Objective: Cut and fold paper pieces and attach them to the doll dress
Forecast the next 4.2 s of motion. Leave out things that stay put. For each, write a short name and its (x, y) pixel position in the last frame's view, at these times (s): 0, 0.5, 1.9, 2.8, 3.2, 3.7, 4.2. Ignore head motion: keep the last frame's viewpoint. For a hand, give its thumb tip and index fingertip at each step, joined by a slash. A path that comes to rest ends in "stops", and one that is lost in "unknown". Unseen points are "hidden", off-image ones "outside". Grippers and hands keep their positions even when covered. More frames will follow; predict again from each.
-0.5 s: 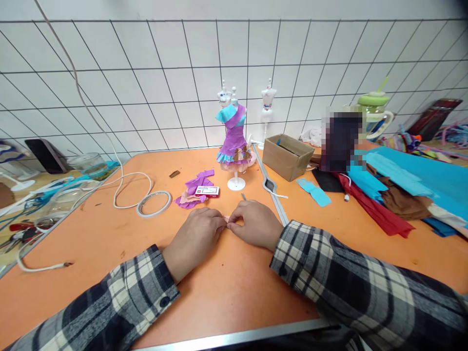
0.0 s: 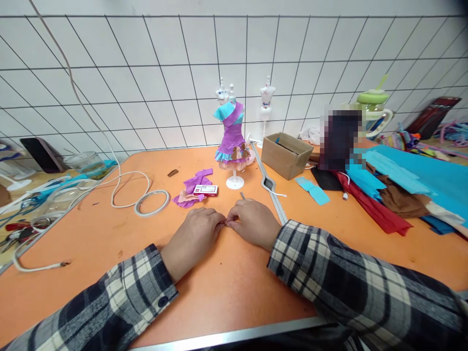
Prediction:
left hand: (222, 223)/(225, 226) (222, 223)/(224, 227) (223, 228)/(226, 218) (223, 224)/(223, 227) (225, 224)/(225, 227) (219, 217)/(222, 220) (222, 213)/(222, 219)
right hand: (229, 222)/(230, 223) (227, 222)/(229, 221) (230, 222)/(233, 223) (229, 223)/(231, 225) (229, 224)/(231, 224) (266, 195)/(264, 191) (285, 209)/(282, 210)

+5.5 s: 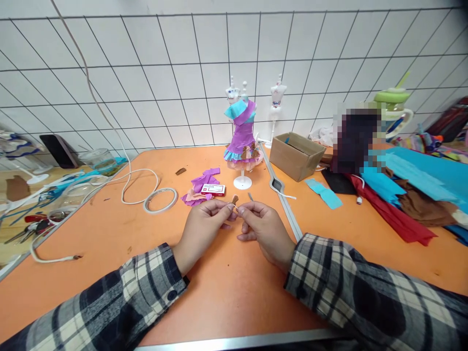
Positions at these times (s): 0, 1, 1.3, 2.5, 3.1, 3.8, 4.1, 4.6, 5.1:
small brown paper piece: (235, 200) (243, 213) (244, 212) (241, 237) (237, 216) (242, 227) stops
left hand: (235, 206)/(235, 211) (239, 220)/(240, 224) (239, 221)/(241, 223) (232, 235)/(236, 237) (230, 221)/(231, 227) (244, 230)/(241, 237) (244, 231)/(240, 239) (246, 234)/(240, 239) (245, 229)/(243, 233)
right hand: (236, 208)/(237, 212) (237, 221)/(240, 222) (239, 220)/(242, 222) (245, 227)/(243, 233) (247, 222)/(238, 201) (245, 225)/(237, 219) (245, 224)/(235, 222) (240, 229)/(240, 228) (242, 224)/(244, 225)

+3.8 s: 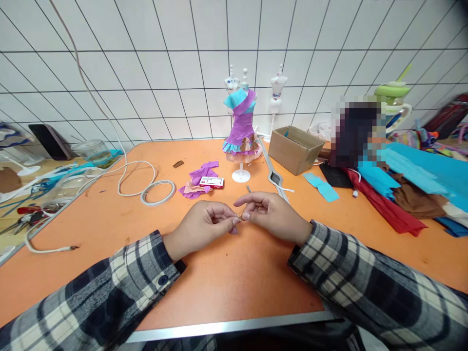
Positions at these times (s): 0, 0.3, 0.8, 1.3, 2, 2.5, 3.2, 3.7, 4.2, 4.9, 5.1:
small brown paper piece: (240, 217) (239, 216) (238, 219) (241, 217) (245, 208) (243, 208) (241, 214) (241, 206) (241, 209) (239, 211) (241, 216)
left hand: (242, 220)/(239, 228) (242, 222)/(238, 229) (244, 225)/(238, 230) (243, 219)/(241, 224) (238, 216)/(239, 216) (241, 212)/(240, 218) (242, 212)/(240, 219) (237, 209)/(235, 213) (242, 214)/(241, 216) (240, 213)/(242, 214) (242, 216)/(242, 221)
right hand: (243, 216)/(235, 210) (243, 215)/(233, 214) (238, 220)/(238, 219) (241, 214)/(242, 216) (258, 206)/(245, 201) (238, 213)/(236, 208) (246, 216)/(245, 217) (246, 213)/(242, 194) (245, 212)/(244, 210) (240, 216)/(240, 215) (240, 218)/(239, 206)

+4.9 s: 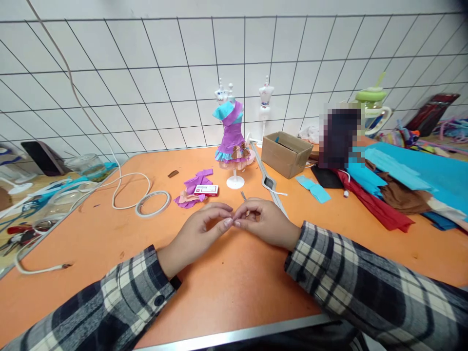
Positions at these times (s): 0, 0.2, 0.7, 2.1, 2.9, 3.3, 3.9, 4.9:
small metal scissors: (244, 196) (244, 196) (242, 206) (238, 226) (240, 227) (242, 228) stops
left hand: (234, 221)/(236, 221) (236, 223)/(236, 228) (227, 211)/(226, 218) (227, 212)/(225, 220) (230, 218)/(226, 222) (229, 219)/(226, 223) (231, 221)/(227, 226) (231, 224)/(228, 227)
right hand: (234, 223)/(235, 222) (234, 225)/(233, 213) (252, 210)/(246, 212) (238, 249)/(237, 232) (240, 252)/(241, 235) (239, 252)/(243, 237) stops

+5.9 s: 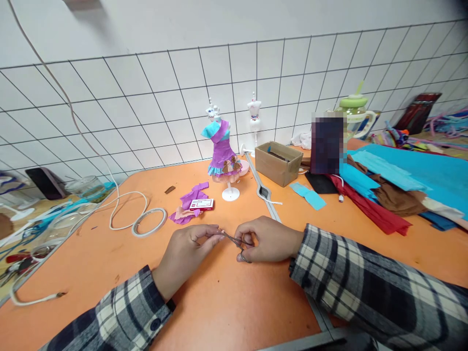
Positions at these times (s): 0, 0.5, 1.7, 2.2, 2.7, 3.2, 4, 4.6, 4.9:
small brown paper piece: (223, 232) (224, 230) (225, 233) (225, 233) (224, 234) (225, 234) (225, 230) (218, 219) (213, 215)
small metal scissors: (236, 241) (237, 240) (237, 245) (237, 244) (237, 245) (236, 246) (234, 243) (233, 221) (237, 220)
left hand: (219, 235)/(222, 235) (224, 233)/(224, 235) (220, 235)/(223, 235) (220, 234)/(221, 235) (221, 234)/(221, 235) (221, 237)/(222, 237) (221, 236)/(223, 233) (215, 220)/(218, 221) (210, 216)/(215, 219)
right hand: (238, 262)/(240, 249) (240, 257)/(242, 247) (236, 264)/(243, 253) (236, 263)/(243, 255) (235, 263)/(243, 256) (233, 264)/(242, 257) (233, 261)/(241, 254) (236, 237)/(237, 227) (243, 235)/(242, 224)

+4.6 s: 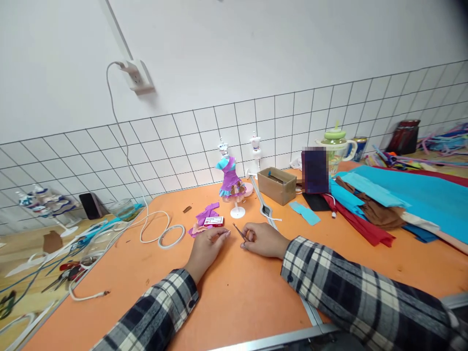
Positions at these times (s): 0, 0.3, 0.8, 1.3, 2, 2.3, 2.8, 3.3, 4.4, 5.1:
small brown paper piece: (229, 231) (225, 228) (215, 210) (219, 213) (220, 217) (224, 220) (219, 215) (230, 226) (221, 219) (225, 219)
small metal scissors: (241, 234) (245, 233) (244, 231) (235, 237) (234, 238) (235, 243) (229, 239) (230, 242) (230, 233) (239, 235)
left hand: (227, 232)/(229, 233) (223, 228)/(226, 231) (236, 245)/(217, 212) (230, 240)/(218, 214) (225, 233)/(219, 216) (226, 236)/(224, 220) (220, 233)/(218, 213) (229, 246)/(229, 228) (229, 238)/(224, 221) (231, 242)/(226, 221)
right hand: (244, 247)/(245, 239) (250, 246)/(249, 237) (242, 246)/(243, 236) (237, 240)/(239, 227) (245, 240)/(245, 239) (249, 242)/(248, 243) (258, 237)/(258, 240) (252, 229)/(244, 229) (232, 239)/(238, 247) (243, 231)/(240, 227)

